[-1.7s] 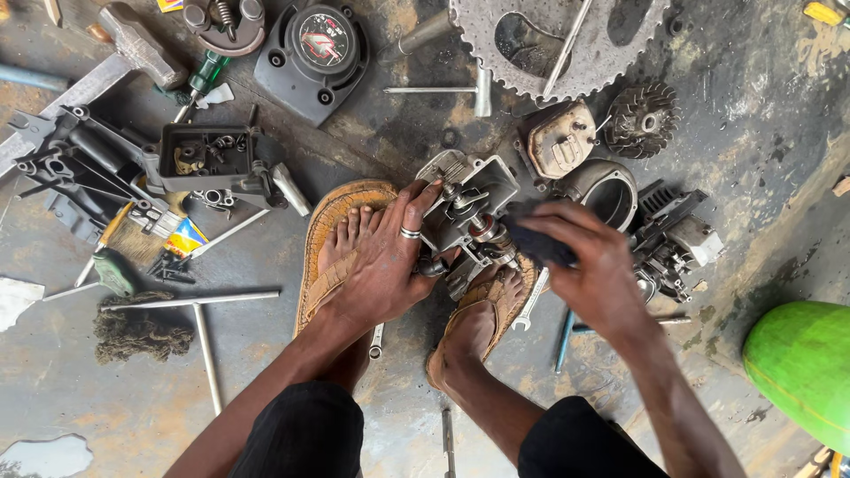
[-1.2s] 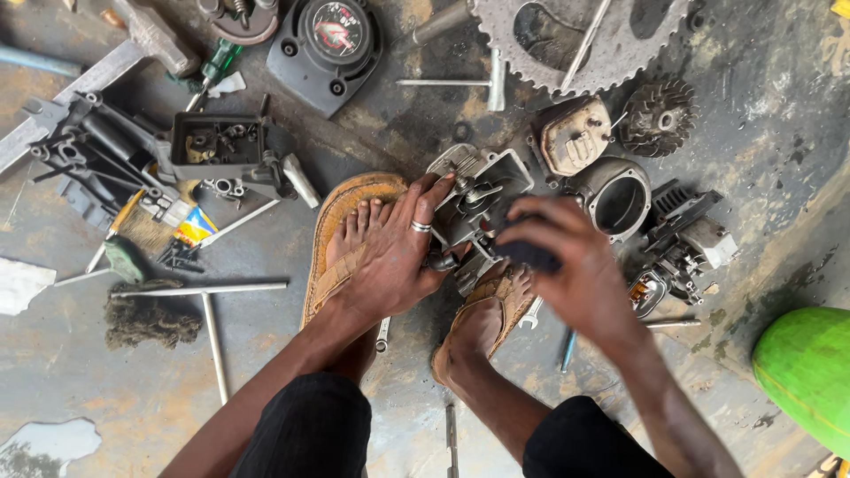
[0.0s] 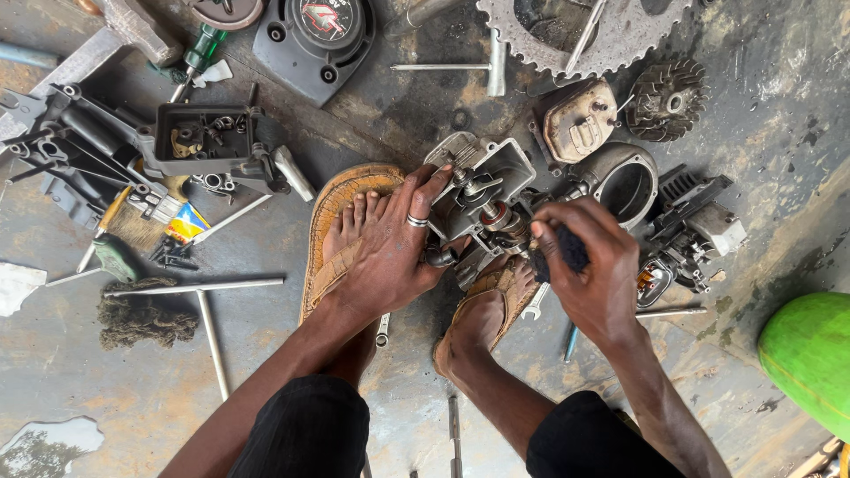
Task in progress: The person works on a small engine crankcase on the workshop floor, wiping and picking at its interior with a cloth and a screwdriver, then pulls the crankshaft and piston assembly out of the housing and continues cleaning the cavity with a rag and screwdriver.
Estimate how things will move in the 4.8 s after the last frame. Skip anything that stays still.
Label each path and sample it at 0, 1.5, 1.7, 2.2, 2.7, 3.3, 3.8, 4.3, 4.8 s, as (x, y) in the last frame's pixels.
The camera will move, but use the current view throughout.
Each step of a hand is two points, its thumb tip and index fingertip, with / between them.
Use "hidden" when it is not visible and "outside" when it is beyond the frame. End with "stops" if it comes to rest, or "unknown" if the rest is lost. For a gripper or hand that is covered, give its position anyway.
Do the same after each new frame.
dark cloth rag: (563, 250) (548, 281) (560, 297) (554, 294) (556, 295) (549, 311) (556, 369) (604, 356) (563, 361)
aluminium engine crankcase: (481, 199) (493, 195) stops
left hand: (464, 244)/(444, 163) (472, 242)/(454, 161) (475, 241)/(459, 161) (481, 240)/(462, 160) (481, 240)/(459, 161) (486, 240)/(469, 158) (481, 241)/(464, 163) (475, 245)/(458, 168) (485, 241)/(468, 157)
right hand: (540, 224)/(538, 216) (524, 292)/(548, 258) (535, 292)/(560, 297) (544, 284)/(552, 261) (551, 294)/(547, 259) (542, 307)/(545, 265) (540, 347)/(538, 336) (634, 323)/(608, 326) (559, 332)/(557, 333)

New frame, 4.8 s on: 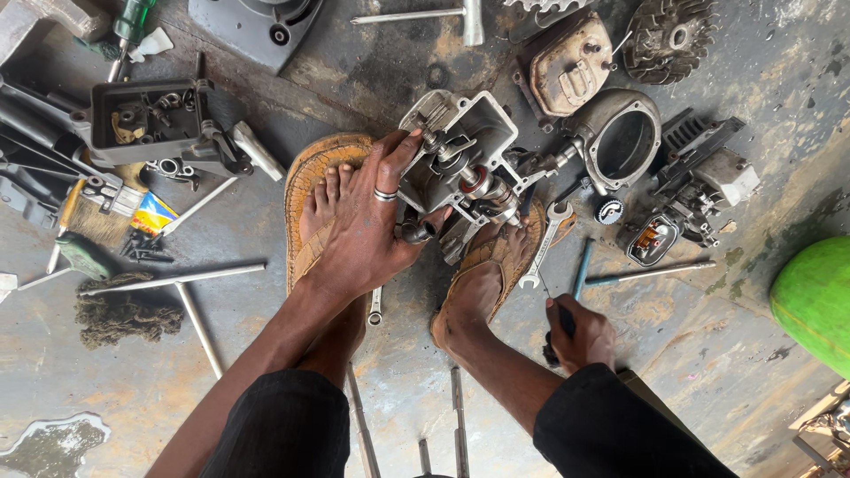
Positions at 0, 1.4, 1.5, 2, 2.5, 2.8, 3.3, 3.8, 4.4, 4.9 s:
dark cloth rag: (559, 332) (606, 255) (623, 264) (660, 299) (645, 226) (576, 204) (402, 146) (569, 263) (470, 122) (480, 131)
small dark metal socket: (417, 231) (422, 231) (422, 232) (421, 231) (418, 226) (413, 226) (377, 215) stops
left hand: (456, 212)/(424, 115) (450, 217)/(424, 133) (447, 217)/(421, 134) (449, 217)/(425, 132) (450, 216)/(417, 125) (417, 240)/(385, 152) (386, 229)/(378, 199) stops
right hand: (555, 302)/(552, 303) (594, 214)/(596, 203) (621, 234)/(624, 221) (664, 257)/(669, 249) (772, 210)/(697, 195) (641, 220)/(621, 167) (415, 222)/(384, 176) (592, 264)/(582, 228) (507, 175)/(486, 133) (512, 180)/(489, 145)

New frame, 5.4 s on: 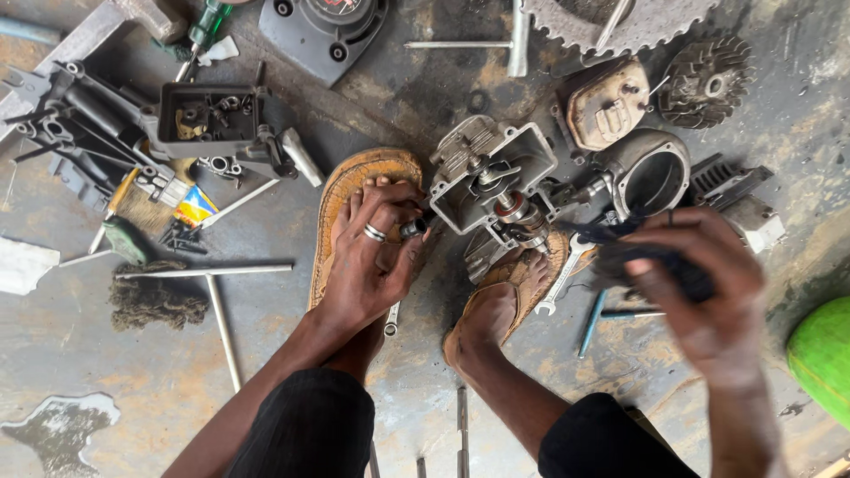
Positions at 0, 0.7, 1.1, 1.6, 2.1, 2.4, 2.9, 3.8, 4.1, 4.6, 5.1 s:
dark cloth rag: (644, 260) (498, 311) (471, 275) (428, 254) (636, 259) (574, 213) (628, 242) (519, 311) stops
small dark metal socket: (414, 227) (413, 233) (417, 239) (421, 250) (426, 260) (440, 265) (448, 273) hidden hidden hidden hidden
left hand: (416, 242)/(414, 217) (413, 247)/(417, 220) (412, 253)/(417, 223) (415, 270)/(430, 239) (410, 267)/(427, 243) (426, 272)/(441, 247) (442, 280)/(453, 256) (496, 257)/(466, 146) (505, 241)/(507, 122) (505, 246)/(505, 128) (498, 244)/(491, 132)
right hand: (637, 255)/(641, 237) (491, 328)/(486, 297) (472, 306)/(465, 266) (458, 280)/(453, 261) (654, 252)/(647, 241) (590, 213)/(595, 199) (639, 249)/(647, 224) (534, 243)/(559, 199) (535, 228)/(552, 195) (532, 231)/(547, 209) (529, 230)/(550, 213)

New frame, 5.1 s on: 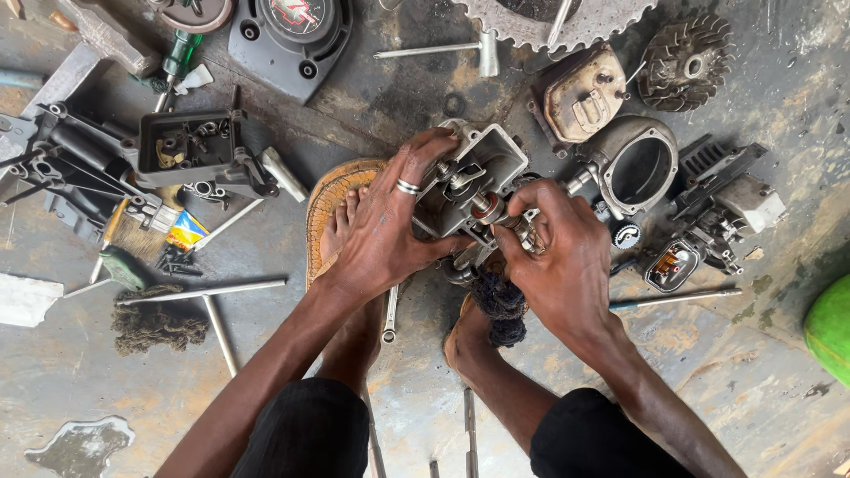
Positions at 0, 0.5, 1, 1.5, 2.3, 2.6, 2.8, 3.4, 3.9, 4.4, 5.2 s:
steel crankshaft and piston assembly: (485, 206) (487, 208) (489, 202) (497, 209) (520, 206) (521, 203) (529, 197) (523, 206) stops
left hand: (470, 247)/(449, 139) (466, 253)/(437, 158) (460, 236)/(441, 148) (464, 245)/(442, 158) (492, 239)/(462, 166) (495, 239)/(459, 181) (501, 236)/(468, 179) (496, 244)/(468, 187) (500, 242)/(470, 188) (502, 240)/(472, 186) (499, 236)/(465, 187)
right hand: (499, 232)/(516, 214) (503, 237)/(517, 212) (582, 251)/(596, 232) (540, 294)/(560, 272) (559, 282)/(545, 285) (547, 279)/(538, 282) (549, 265)/(539, 270) (550, 274)/(535, 283) (556, 274)/(544, 285) (558, 270)/(545, 278) (555, 265)/(548, 278)

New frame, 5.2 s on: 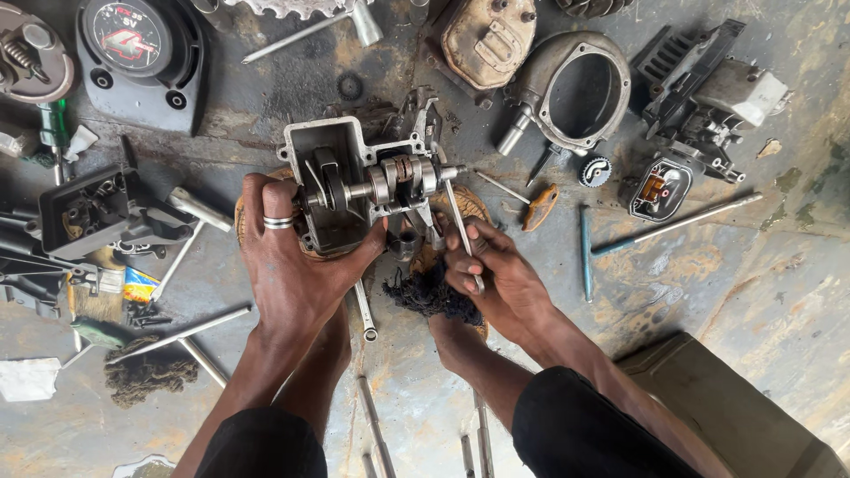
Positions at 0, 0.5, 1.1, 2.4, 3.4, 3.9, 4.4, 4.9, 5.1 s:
aluminium engine crankcase: (351, 182) (350, 182) (351, 183) (350, 177) (339, 166) (331, 166) (336, 161) (340, 170) (348, 169)
steel crankshaft and piston assembly: (379, 185) (379, 186) (381, 190) (380, 180) (384, 195) (383, 199) (389, 189) (387, 205) (397, 184)
silver open-ended spanner: (462, 231) (459, 234) (466, 237) (498, 186) hidden hidden hidden hidden hidden
left hand: (378, 223)/(306, 185) (378, 224)/(310, 190) (380, 223)/(311, 183) (378, 222)/(311, 170) (342, 223)/(298, 194) (389, 233)/(263, 98) (380, 224)/(280, 98) (374, 231)/(290, 105) (374, 233)/(297, 108)
right hand: (472, 233)/(467, 249) (467, 234)/(459, 257) (477, 234)/(468, 250) (498, 222)/(507, 178) (424, 220)/(409, 162) (422, 212)/(380, 167) (424, 198)/(397, 169) (413, 208)/(388, 175) (406, 205)/(397, 170)

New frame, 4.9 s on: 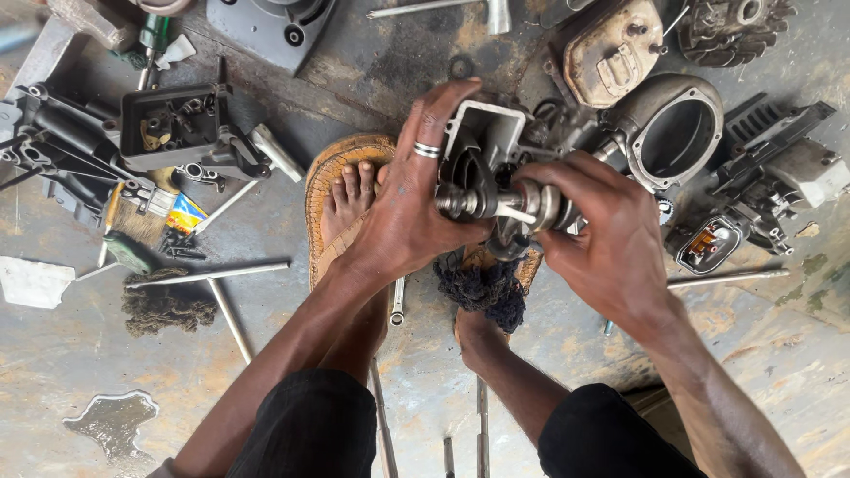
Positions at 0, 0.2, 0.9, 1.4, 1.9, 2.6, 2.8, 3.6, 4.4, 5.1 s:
aluminium engine crankcase: (489, 159) (496, 160) (493, 173) (490, 168) (488, 164) (474, 177) (474, 173) (470, 166) stops
steel crankshaft and piston assembly: (511, 203) (527, 186) (532, 194) (496, 230) (507, 200) (486, 239) (523, 199) (507, 223) (500, 242) (500, 253)
left hand: (490, 225)/(476, 85) (488, 227)/(481, 89) (492, 246)/(477, 94) (491, 243)/(476, 88) (487, 245)/(467, 89) (479, 251)/(451, 89) (478, 252)/(459, 94) (478, 253)/(454, 89) (490, 245)/(455, 89) (501, 240)/(451, 87)
right hand: (535, 212)/(525, 176) (529, 208)/(532, 173) (536, 232)/(543, 190) (530, 247)/(525, 194) (516, 235)/(519, 186) (537, 258)/(522, 200) (526, 237)/(534, 190) (529, 243)/(531, 204) (530, 252)/(535, 214) (541, 249)/(535, 220)

